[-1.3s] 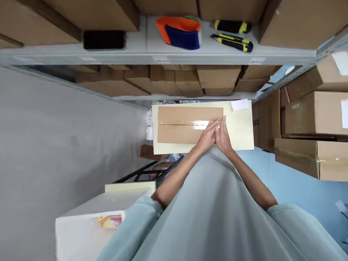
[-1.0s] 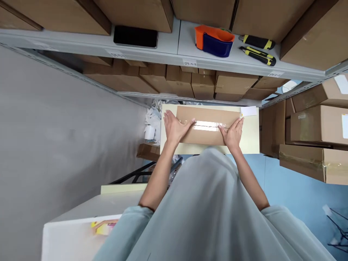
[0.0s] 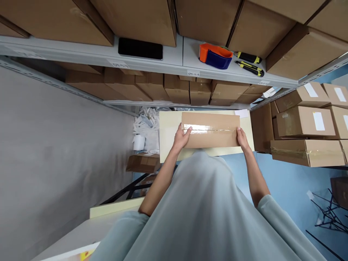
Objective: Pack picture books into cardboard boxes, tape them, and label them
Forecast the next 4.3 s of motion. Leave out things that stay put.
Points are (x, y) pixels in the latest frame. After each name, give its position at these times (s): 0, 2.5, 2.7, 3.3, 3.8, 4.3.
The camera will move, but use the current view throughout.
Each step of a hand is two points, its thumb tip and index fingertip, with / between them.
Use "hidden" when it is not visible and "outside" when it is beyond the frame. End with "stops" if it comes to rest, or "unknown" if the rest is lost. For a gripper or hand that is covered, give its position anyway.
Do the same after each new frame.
right hand: (239, 126)/(233, 127) (239, 125)/(238, 120) (235, 138)/(235, 129) (237, 134)/(234, 131) (233, 129)/(233, 127) (241, 119)/(238, 117)

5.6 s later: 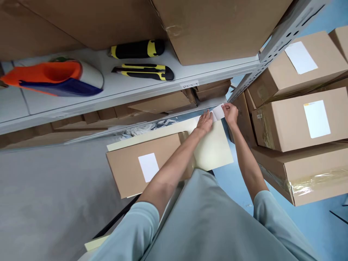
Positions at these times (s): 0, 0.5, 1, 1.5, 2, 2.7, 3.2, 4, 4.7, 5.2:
white shipping label with yellow corner: (218, 112) (221, 115) (205, 129) (172, 157) (109, 214) outside outside outside (91, 241) (71, 246)
white label backing paper: hidden hidden hidden hidden hidden hidden hidden hidden (50, 254) outside
left hand: (211, 125)/(211, 113) (209, 124)/(213, 112) (217, 126)/(218, 118) (158, 178)/(172, 171) (85, 255)/(120, 219) outside outside outside (19, 260)/(38, 252) outside
right hand: (222, 105)/(221, 106) (229, 109)/(228, 110) unknown

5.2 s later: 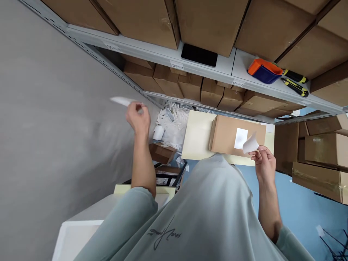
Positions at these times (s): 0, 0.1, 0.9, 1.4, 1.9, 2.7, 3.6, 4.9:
white shipping label with yellow corner: (251, 144) (248, 141) (246, 139) (254, 147) (249, 152) (244, 139) (240, 137) (241, 136)
white label backing paper: (122, 102) (129, 88) hidden hidden hidden hidden hidden hidden
left hand: (145, 107)/(145, 105) (149, 104)/(147, 100) (246, 142)/(240, 144) (252, 151)/(247, 152) (249, 154)/(247, 153) (239, 139)/(237, 142) (236, 135)/(234, 136) (241, 143)/(239, 132)
right hand: (258, 147)/(257, 149) (257, 146)/(256, 148) (250, 157)/(249, 154) (264, 148)/(260, 148) (255, 160)/(254, 164) (251, 141)/(249, 144) (247, 139)/(245, 142) (242, 143)/(241, 133)

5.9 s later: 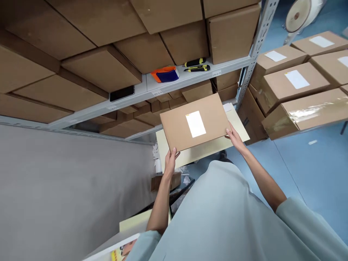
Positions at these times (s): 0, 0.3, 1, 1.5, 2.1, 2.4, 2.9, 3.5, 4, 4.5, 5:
taped cardboard box: (195, 123) (220, 146) (319, 184) outside outside outside (344, 74) (304, 78) (280, 95) (277, 97) (277, 97)
white shipping label with yellow corner: (196, 124) (221, 149) (327, 177) outside outside outside (336, 70) (295, 79) hidden hidden hidden
left hand: (175, 147)/(175, 144) (192, 162)/(193, 156) (295, 171)/(286, 165) outside/(345, 146) outside outside outside/(344, 88) (310, 87)/(309, 89) (286, 101)/(286, 102) (297, 91)/(297, 92) (343, 55)/(337, 57)
right hand: (226, 129)/(228, 120) (259, 178)/(262, 160) outside/(341, 210) outside outside outside outside/(346, 59) (301, 71)/(298, 68) (275, 90)/(272, 89) unknown

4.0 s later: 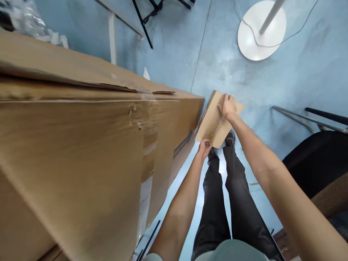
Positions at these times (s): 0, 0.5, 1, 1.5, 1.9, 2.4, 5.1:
taped cardboard box: (218, 120) (214, 111) stops
left hand: (208, 140)/(207, 140) (214, 152)/(211, 154) outside unknown

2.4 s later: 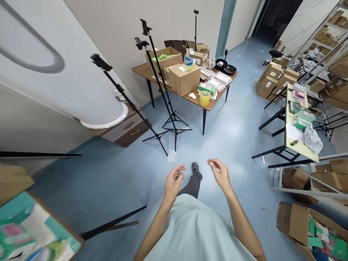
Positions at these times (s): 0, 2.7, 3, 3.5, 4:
yellow tape roll: (204, 96) (199, 88) (201, 82) (214, 76) (248, 98)
left hand: (184, 174)/(184, 166) (201, 100)/(196, 95) (200, 102)/(193, 96) (210, 73)/(210, 75) (241, 94)/(254, 95)
right hand: (210, 163)/(207, 162) (196, 89)/(199, 92) (199, 79)/(201, 86) (216, 67)/(212, 78) (243, 95)/(239, 100)

